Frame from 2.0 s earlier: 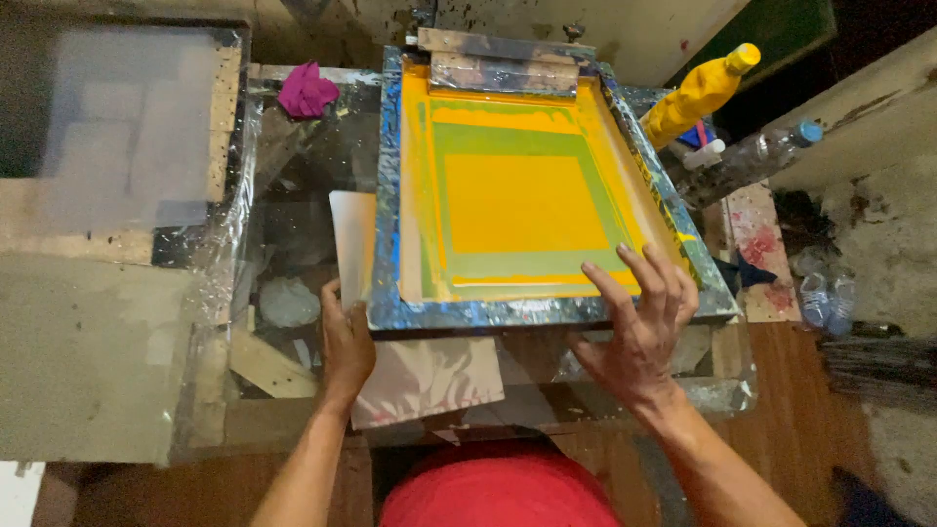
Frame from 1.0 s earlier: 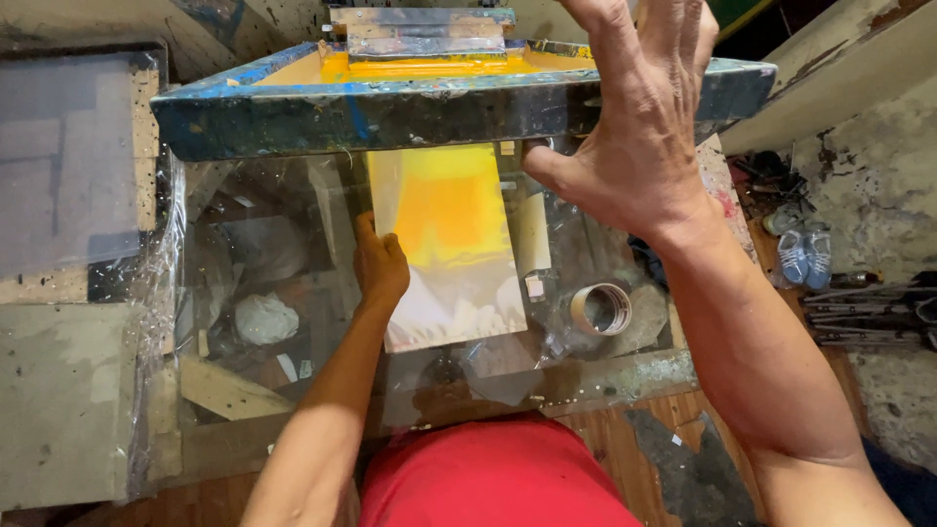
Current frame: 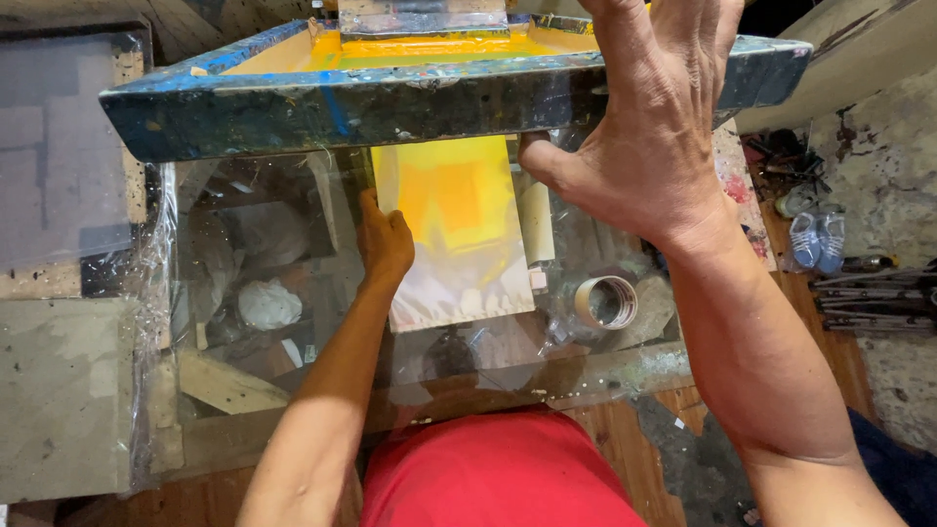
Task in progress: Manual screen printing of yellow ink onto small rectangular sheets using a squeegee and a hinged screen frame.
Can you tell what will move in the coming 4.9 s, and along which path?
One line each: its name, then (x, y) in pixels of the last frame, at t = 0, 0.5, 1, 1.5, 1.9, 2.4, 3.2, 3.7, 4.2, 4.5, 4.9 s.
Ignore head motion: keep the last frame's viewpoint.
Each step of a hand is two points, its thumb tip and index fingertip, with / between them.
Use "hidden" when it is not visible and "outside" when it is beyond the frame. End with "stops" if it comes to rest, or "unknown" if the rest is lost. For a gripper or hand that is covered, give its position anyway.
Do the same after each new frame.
blue-edged screen printing frame: (447, 70) (449, 73) (443, 80) (445, 77) (474, 132) (478, 160) (458, 183) (442, 204) (445, 205) (443, 201) (433, 193)
wooden squeegee: (423, 15) (423, 15) (423, 15) (423, 15) (423, 15) (423, 15) (423, 15) (423, 15) (416, 41) (423, 68) (452, 270)
roll of tape: (606, 302) (606, 302) (606, 302) (606, 302) (610, 303) (613, 304) (648, 281) stops
stack of clear plastic sheets: (454, 234) (453, 235) (450, 237) (451, 239) (464, 296) (464, 296) (464, 296) hidden hidden hidden hidden
left hand: (394, 213)/(377, 194) (389, 211)/(377, 194) (399, 207)/(369, 197) (390, 208)/(353, 190) (359, 311)/(306, 262) (316, 324)/(311, 301) (340, 327)/(320, 332) (368, 353)/(363, 359) (374, 355)/(356, 352) (377, 357)/(369, 360) (375, 355)/(366, 358)
right hand: (530, 127)/outside (526, 130)/outside (529, 133)/outside (530, 147)/(555, 4) (511, 212)/(541, 96) (587, 333)/(592, 312) (685, 324)/(715, 302) (477, 117)/(481, 60) (424, 69)/(430, 31) (430, 94)/(420, 61) (465, 276)/(451, 261)

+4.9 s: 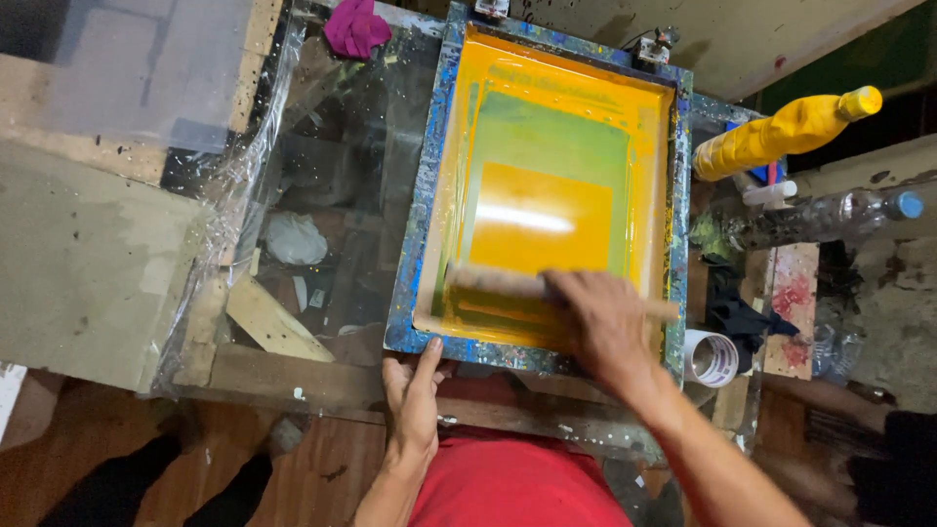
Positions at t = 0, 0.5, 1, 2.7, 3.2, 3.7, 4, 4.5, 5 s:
blue-edged screen printing frame: (545, 205) (540, 207) (538, 192) hidden (631, 99) (623, 99) (624, 104) (629, 123) (590, 175)
wooden squeegee: (556, 294) (547, 300) (551, 232) hidden hidden hidden hidden hidden (671, 227)
clear sheet with yellow print: hidden hidden hidden (541, 253) (538, 251) (539, 249) (539, 250) (479, 252) (319, 269)
left hand: (435, 344)/(421, 342) (435, 343)/(422, 345) (436, 344)/(423, 345) (472, 317)/(442, 287) (477, 322)/(443, 286) (473, 305)/(467, 296) (475, 304)/(475, 302) (386, 305)/(371, 290) (322, 379)/(281, 344)
right hand: (557, 300)/(546, 280) (555, 326)/(532, 272) (555, 264)/(538, 207) unknown

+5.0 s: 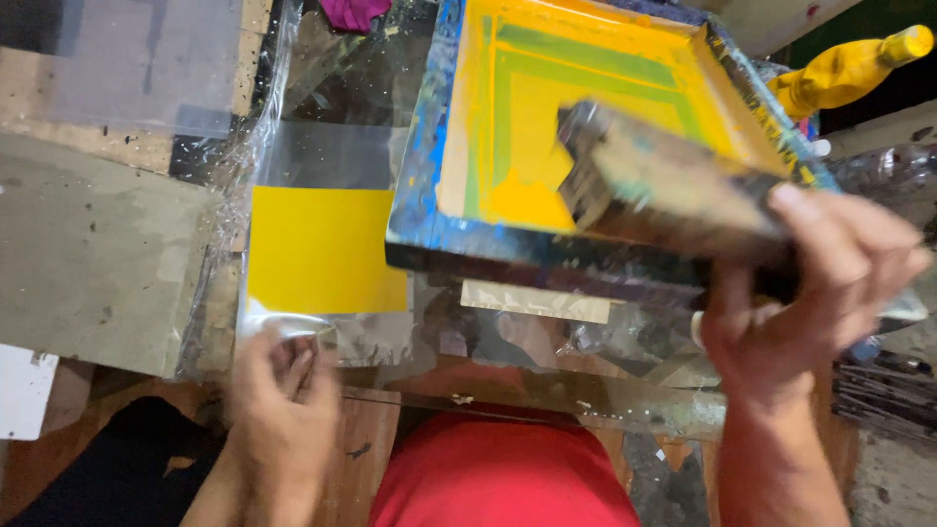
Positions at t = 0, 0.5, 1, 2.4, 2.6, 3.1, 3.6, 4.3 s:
blue-edged screen printing frame: (600, 139) (566, 172) (558, 172) (551, 171) (552, 171) (554, 169) (548, 165) (617, 98)
wooden squeegee: (688, 190) (597, 302) (585, 101) (564, 233) (559, 261) (566, 196) (574, 84) (799, 99)
clear sheet with yellow print: (325, 252) (224, 335) (224, 335) hidden hidden hidden hidden hidden
left hand: (335, 361)/(292, 328) (476, 368)/(438, 361) (465, 348)/(428, 361) (454, 329)/(444, 326) (456, 329)/(448, 325) (458, 332)/(444, 319) (458, 337)/(445, 322) (494, 295)/(454, 256)
right hand: (753, 230)/(791, 194) (608, 312)/(586, 276) (584, 121)/(575, 82) (566, 260)/(551, 200) (569, 288)/(541, 234) (565, 230)/(551, 171) (568, 121)/(563, 62) (850, 130)/(914, 97)

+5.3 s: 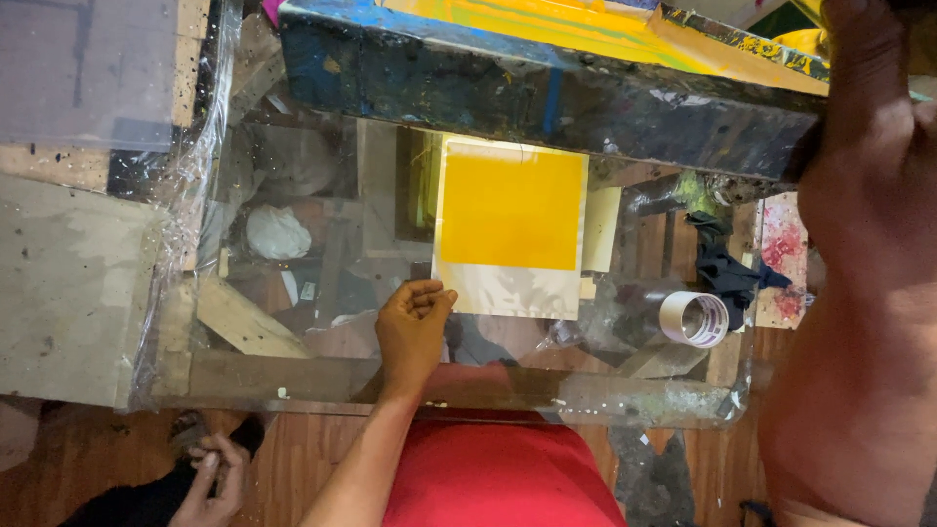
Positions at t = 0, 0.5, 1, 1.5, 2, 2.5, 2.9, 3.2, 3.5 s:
blue-edged screen printing frame: hidden hidden (566, 103) (527, 156) (515, 170) stops
wooden squeegee: hidden hidden (791, 39) (607, 257) (544, 274) (534, 87) (531, 231) (526, 264) (520, 260)
clear sheet with yellow print: (509, 227) (508, 222) (342, 238) (275, 212) (275, 212) hidden hidden hidden hidden
left hand: (451, 294)/(443, 284) (450, 287)/(447, 286) (230, 331)/(219, 325) (465, 391)/(417, 362) (456, 379)/(423, 372) (454, 371)/(425, 367) (447, 361)/(423, 358) (429, 341)/(420, 356) (430, 340)/(425, 347)

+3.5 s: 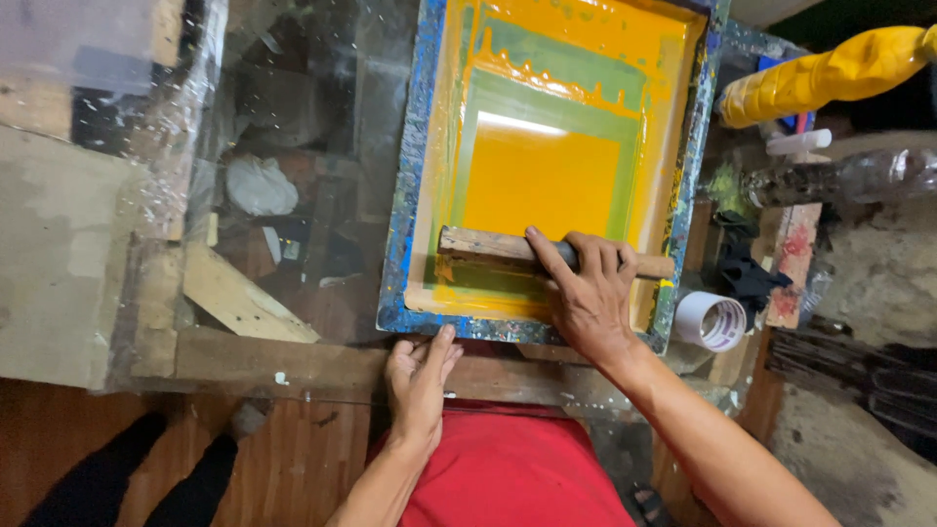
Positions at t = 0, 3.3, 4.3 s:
wooden squeegee: (553, 256) hidden (597, 43)
left hand: (446, 332)/(438, 338) (144, 364)/(87, 350) (467, 358)/(441, 358)

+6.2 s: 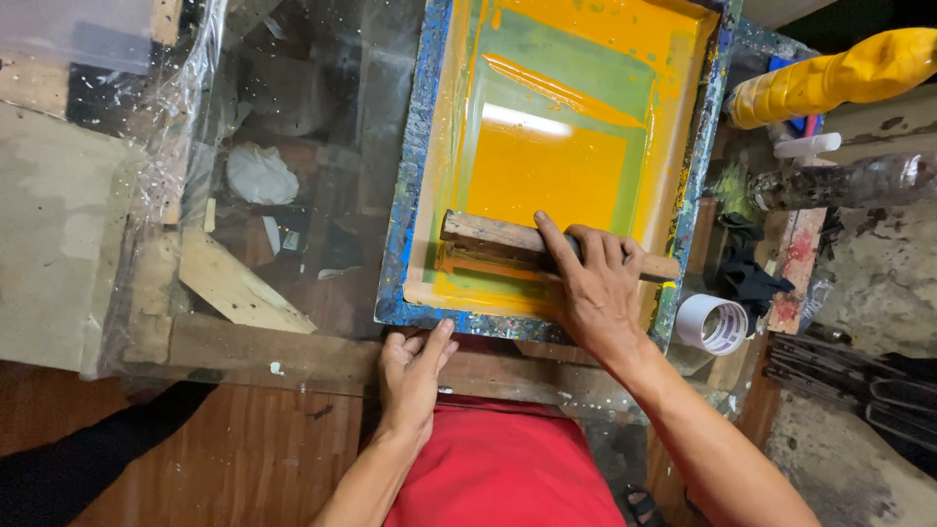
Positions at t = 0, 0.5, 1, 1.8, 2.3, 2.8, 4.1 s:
blue-edged screen printing frame: (553, 154) (550, 156) (550, 154) (621, 102) (713, 34) hidden (569, 158)
wooden squeegee: (559, 247) (566, 174) (585, 61) hidden hidden hidden (608, 68)
left hand: (446, 325)/(427, 336) (446, 327)/(430, 316) (450, 331)/(436, 325) (483, 312)/(434, 262) (468, 280)/(463, 273) (426, 278)/(417, 270) (470, 366)/(434, 359)
right hand: (565, 271)/(543, 218) (561, 215)/(551, 145) (570, 103)/(576, 24) unknown

